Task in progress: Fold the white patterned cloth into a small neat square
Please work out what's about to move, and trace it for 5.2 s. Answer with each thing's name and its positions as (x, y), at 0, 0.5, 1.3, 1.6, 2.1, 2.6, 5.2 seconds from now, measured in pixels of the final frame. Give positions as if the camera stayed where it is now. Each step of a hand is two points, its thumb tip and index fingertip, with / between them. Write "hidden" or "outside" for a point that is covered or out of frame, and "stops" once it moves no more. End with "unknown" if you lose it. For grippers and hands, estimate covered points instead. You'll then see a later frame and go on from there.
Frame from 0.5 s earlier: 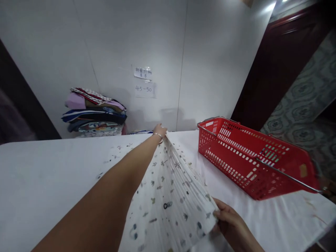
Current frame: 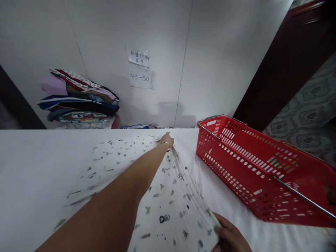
white patterned cloth: (155, 190) (150, 191) (127, 214) (123, 224) (120, 227) (121, 225) outside
left hand: (174, 137)/(170, 133) (169, 150)/(169, 143) outside outside outside outside unknown
right hand: (216, 226)/(208, 215) (219, 221)/(216, 216) (221, 227)/(217, 217) (223, 228)/(224, 225) (226, 229)/(226, 223) (228, 241)/(225, 234) outside

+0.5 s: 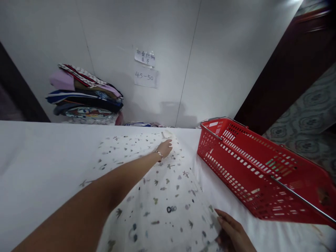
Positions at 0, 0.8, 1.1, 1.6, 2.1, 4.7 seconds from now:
white patterned cloth: (152, 185) (132, 205) (128, 213) (126, 215) (126, 214) outside
left hand: (171, 148)/(171, 141) outside outside outside outside unknown
right hand: (217, 216)/(214, 212) (218, 222)/(215, 213) (221, 223)/(222, 221) (224, 223)/(223, 218) (225, 234)/(222, 228) outside

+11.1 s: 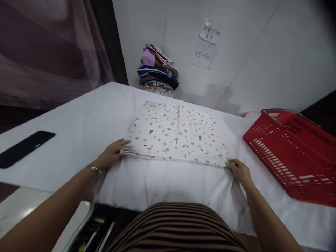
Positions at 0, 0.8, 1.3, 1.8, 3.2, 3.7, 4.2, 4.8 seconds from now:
left hand: (127, 151)/(132, 148) (166, 156)/(167, 156) (165, 153)/(167, 154) (173, 156)/(174, 156) (172, 155)/(173, 154) (165, 157)/(167, 156) (123, 156)/(129, 151) (122, 158)/(130, 148)
right hand: (229, 162)/(228, 163) (186, 157)/(183, 157) (187, 156)/(184, 156) (187, 156)/(183, 155) (181, 158)/(178, 153) (176, 158)/(174, 157) (176, 158)/(173, 157) (172, 158)/(169, 158)

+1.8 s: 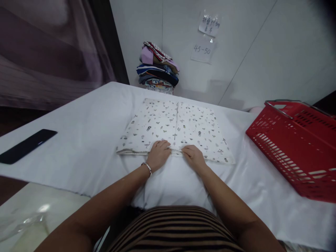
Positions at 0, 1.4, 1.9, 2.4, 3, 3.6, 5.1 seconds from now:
left hand: (170, 152)/(171, 153) (169, 151)/(171, 150) (162, 153)/(164, 152) (120, 152)/(125, 147) (119, 154)/(126, 144) (136, 150)/(138, 151) (135, 153)/(137, 154)
right hand: (184, 152)/(181, 151) (178, 154)/(175, 149) (174, 153)/(172, 154) (173, 154)/(171, 153) (169, 154)/(167, 154) (167, 152)/(165, 156) (166, 156)/(163, 155)

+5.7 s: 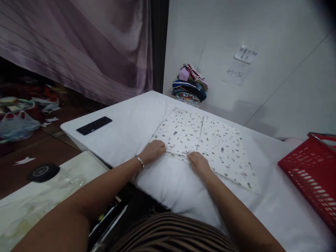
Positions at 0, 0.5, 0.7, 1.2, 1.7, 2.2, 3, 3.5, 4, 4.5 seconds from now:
left hand: (165, 150)/(164, 152) (169, 151)/(170, 153) (174, 153)/(174, 154) (175, 153)/(175, 154) (181, 157)/(181, 154) (176, 155)/(178, 155) (154, 147)/(159, 146) (154, 151)/(162, 146) (167, 149)/(166, 152) (163, 140)/(162, 140)
right hand: (191, 159)/(186, 157) (191, 158)/(186, 156) (191, 158)/(186, 156) (187, 157)/(184, 155) (187, 156)/(183, 155) (186, 157)/(183, 157) (185, 158)/(182, 155) (184, 158)/(181, 158) (181, 154)/(180, 158) (187, 147)/(186, 147)

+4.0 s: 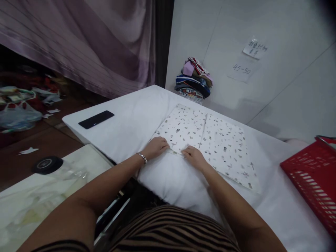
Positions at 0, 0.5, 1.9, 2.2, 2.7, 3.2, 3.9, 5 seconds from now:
left hand: (169, 146)/(168, 149) (165, 137)/(165, 137) (166, 132)/(163, 135) (165, 133)/(164, 135) (169, 147)/(168, 149) (167, 146)/(165, 148) (167, 152)/(168, 149) (170, 150)/(169, 150)
right hand: (184, 152)/(182, 156) (189, 144)/(188, 145) (190, 140)/(189, 142) (190, 142)/(188, 142) (184, 154)/(182, 154) unknown

